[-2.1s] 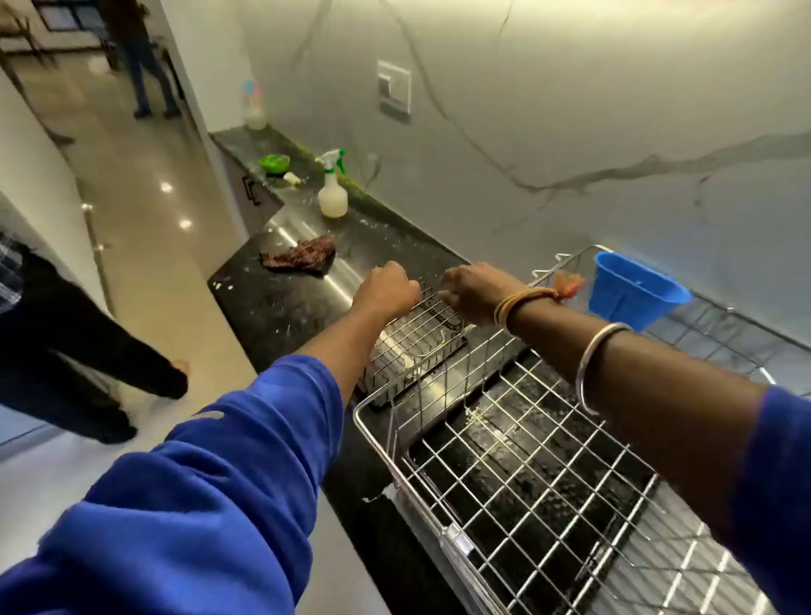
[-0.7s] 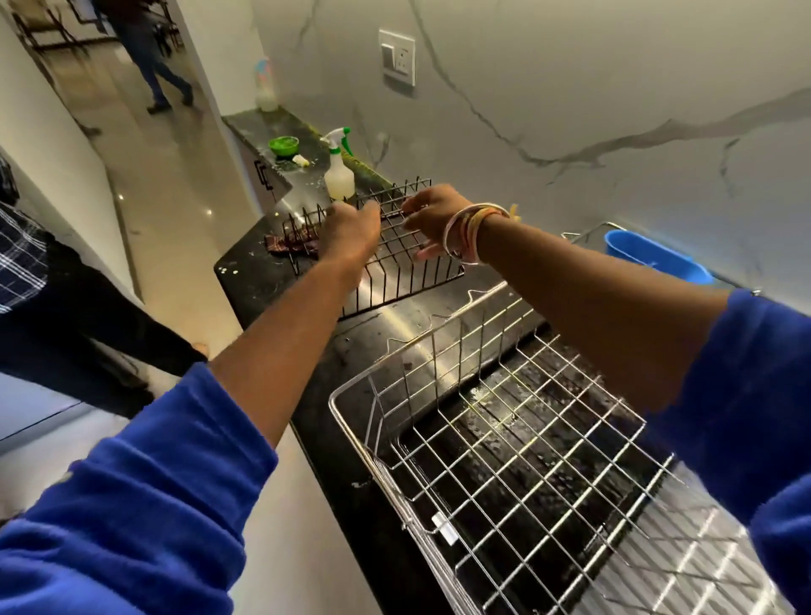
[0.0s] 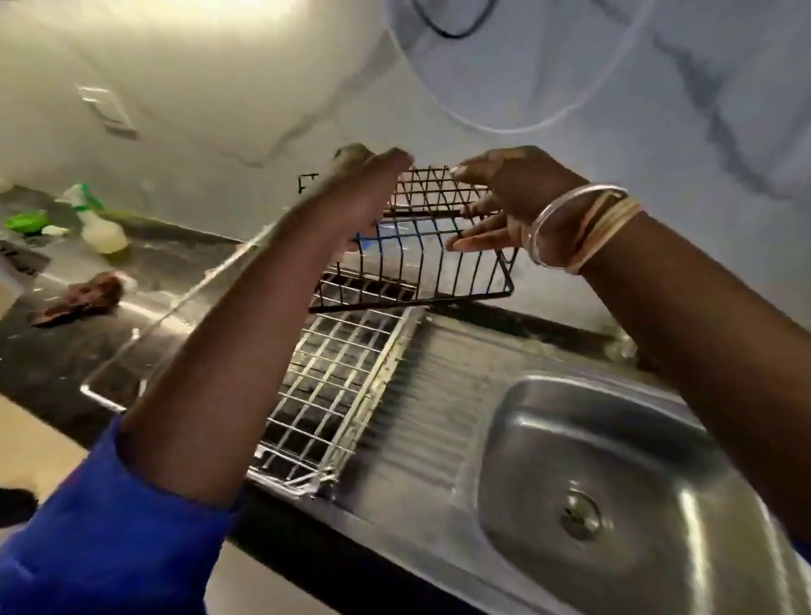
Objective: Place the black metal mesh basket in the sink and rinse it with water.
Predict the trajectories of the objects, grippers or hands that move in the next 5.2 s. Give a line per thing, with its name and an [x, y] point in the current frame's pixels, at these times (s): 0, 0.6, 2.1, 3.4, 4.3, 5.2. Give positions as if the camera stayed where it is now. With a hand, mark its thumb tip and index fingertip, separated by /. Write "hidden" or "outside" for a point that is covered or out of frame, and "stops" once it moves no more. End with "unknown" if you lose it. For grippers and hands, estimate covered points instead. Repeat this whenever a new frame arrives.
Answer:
black metal mesh basket: [412, 238] [611, 431] [615, 493] [617, 490] [598, 493] [599, 476]
left hand: [419, 153]/[406, 178] [606, 370]/[594, 380] [596, 486]/[591, 487] [605, 349]/[602, 354] [619, 443]/[616, 445] [587, 455]/[583, 446]
right hand: [462, 187]/[458, 186] [655, 405]/[649, 405] [637, 510]/[632, 511] [662, 399]/[655, 392] [652, 514]/[667, 501] [648, 434]/[663, 440]

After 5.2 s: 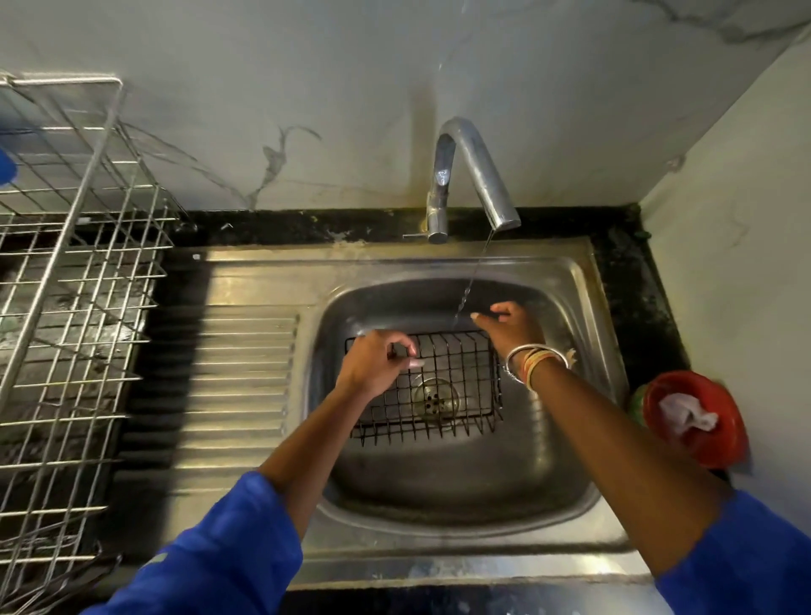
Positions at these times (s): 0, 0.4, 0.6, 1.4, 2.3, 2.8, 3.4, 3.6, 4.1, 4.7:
black metal mesh basket: [427, 384] [420, 358] [421, 356] [443, 341] [466, 321] [435, 320] [455, 314] [455, 313] [449, 302] [440, 316]
left hand: [418, 360]/[413, 351] [402, 349]/[396, 335] [392, 352]/[388, 337] [412, 270]/[420, 259] [442, 262]/[445, 280] [448, 268]/[445, 281] [450, 240]/[445, 259] [444, 237]/[433, 262] [418, 258]/[410, 276] [441, 272]/[445, 282]
right hand: [471, 315]/[488, 312] [462, 298]/[476, 306] [469, 281]/[476, 300] [441, 262]/[448, 291] [463, 254]/[474, 268] [466, 255]/[474, 268] [485, 268]/[478, 270] [479, 268]/[473, 266] [487, 266]/[489, 271] [462, 248]/[480, 260]

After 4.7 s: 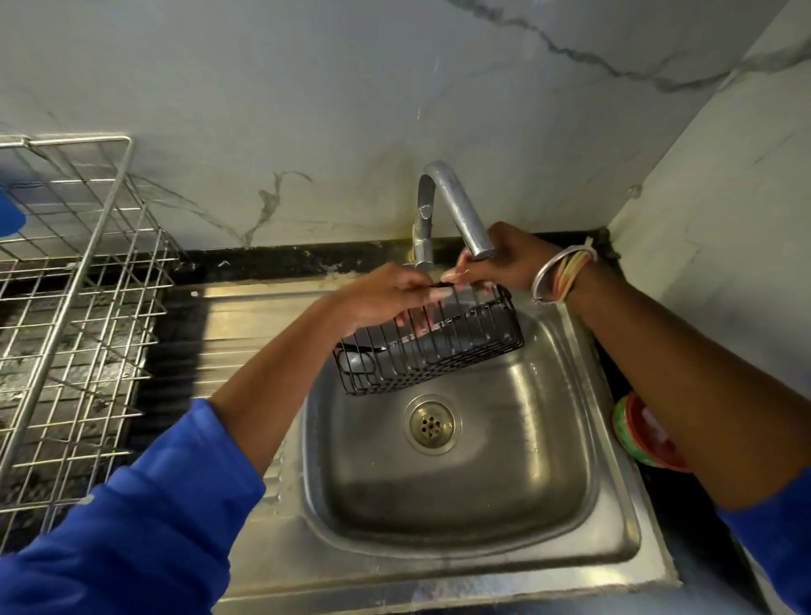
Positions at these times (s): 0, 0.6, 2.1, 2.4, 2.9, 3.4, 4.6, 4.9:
black metal mesh basket: [428, 339] [449, 348] [437, 329] [434, 323] [424, 329] [411, 364] [448, 362] [431, 342]
left hand: [428, 298]/[432, 307] [431, 269]/[438, 304] [430, 275]/[416, 305] [400, 279]/[392, 307] [412, 285]/[413, 305] [416, 297]/[426, 314] [420, 293]/[425, 296] [433, 291]/[440, 290]
right hand: [446, 275]/[463, 285] [444, 277]/[455, 281] [444, 290]/[454, 299] [450, 277]/[460, 288] [444, 268]/[453, 272] [423, 252]/[429, 275] [428, 266]/[447, 283] [443, 250]/[450, 275]

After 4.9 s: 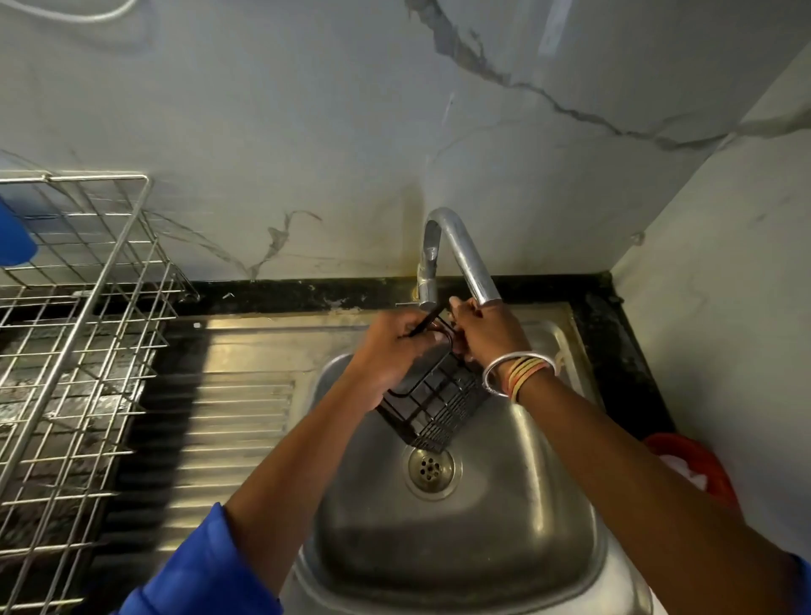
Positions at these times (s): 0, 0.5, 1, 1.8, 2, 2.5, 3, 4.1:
black metal mesh basket: [433, 387] [428, 396] [410, 394] [419, 397] [422, 405] [419, 418] [429, 389] [459, 420]
left hand: [437, 335]/[444, 334] [433, 354]/[447, 345] [398, 372]/[412, 351] [351, 347]/[357, 346] [377, 363]/[381, 370] [408, 331]/[383, 381] [375, 322]/[372, 366] [433, 291]/[433, 324]
right hand: [448, 294]/[454, 318] [433, 309]/[423, 350] [438, 289]/[434, 314] [464, 299]/[478, 318] [439, 295]/[459, 302] [401, 290]/[414, 307] [461, 300]/[459, 312] [450, 289]/[457, 308]

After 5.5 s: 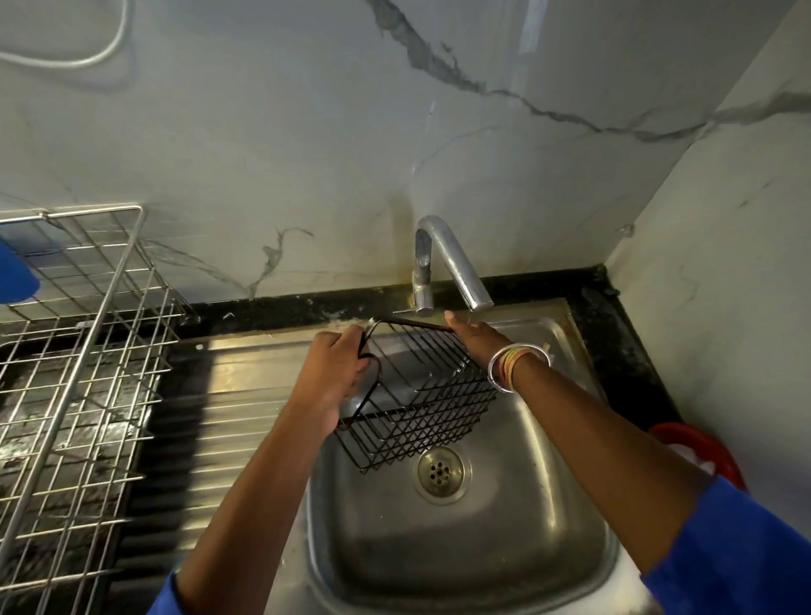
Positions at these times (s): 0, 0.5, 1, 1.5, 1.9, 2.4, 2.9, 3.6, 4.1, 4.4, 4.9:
black metal mesh basket: [416, 394] [402, 390] [406, 396] [452, 414] [479, 393] [503, 375] [508, 366] [457, 390] [452, 380] [460, 378] [446, 380]
left hand: [359, 330]/[359, 355] [318, 367]/[319, 386] [295, 371]/[336, 382] [410, 365]/[382, 368] [429, 339]/[406, 351] [477, 330]/[425, 319] [481, 309]/[444, 309] [425, 341]/[406, 338] [463, 339]/[399, 326] [440, 325]/[407, 330] [420, 334]/[385, 333]
right hand: [446, 308]/[457, 330] [458, 303]/[458, 303] [474, 305]/[462, 324] [459, 359]/[501, 332] [514, 308]/[523, 324] [540, 298]/[542, 308] [548, 291]/[557, 296] [472, 313]/[486, 319] [488, 295]/[489, 313] [461, 334]/[494, 302] [432, 339]/[472, 292]

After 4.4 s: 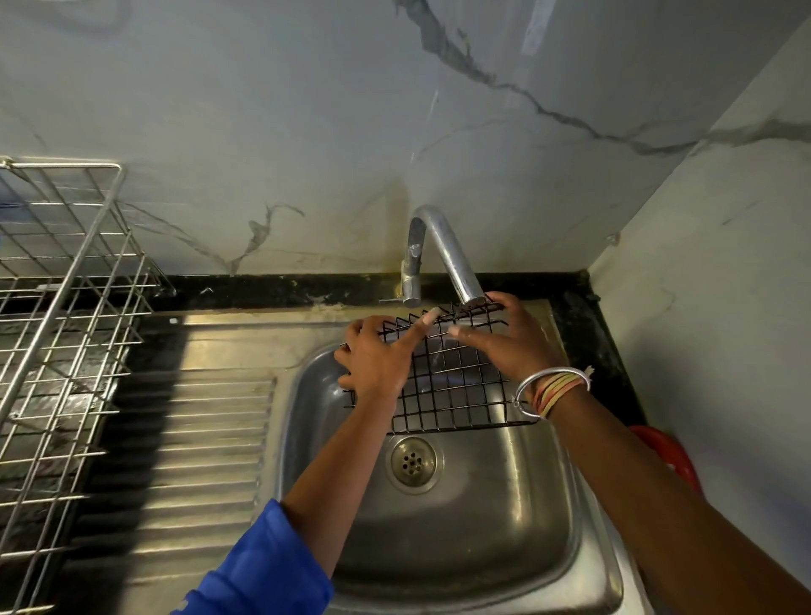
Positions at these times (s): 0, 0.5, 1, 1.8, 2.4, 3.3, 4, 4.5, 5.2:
black metal mesh basket: [444, 370] [431, 372] [425, 362] [483, 362] [491, 345] [513, 340] [520, 356] [480, 347] [395, 330]
left hand: [429, 316]/[394, 319] [409, 323]/[371, 321] [407, 338]/[355, 319] [455, 326]/[420, 313] [460, 325]/[423, 284] [474, 335]/[420, 287] [483, 355]/[435, 280] [406, 305]/[395, 301] [356, 335]/[340, 342]
right hand: [449, 327]/[483, 297] [420, 330]/[462, 286] [412, 319]/[444, 272] [499, 276]/[506, 274] [520, 276]/[538, 267] [554, 284]/[570, 279] [587, 306]/[589, 301] [558, 308]/[559, 301] [436, 304]/[498, 278]

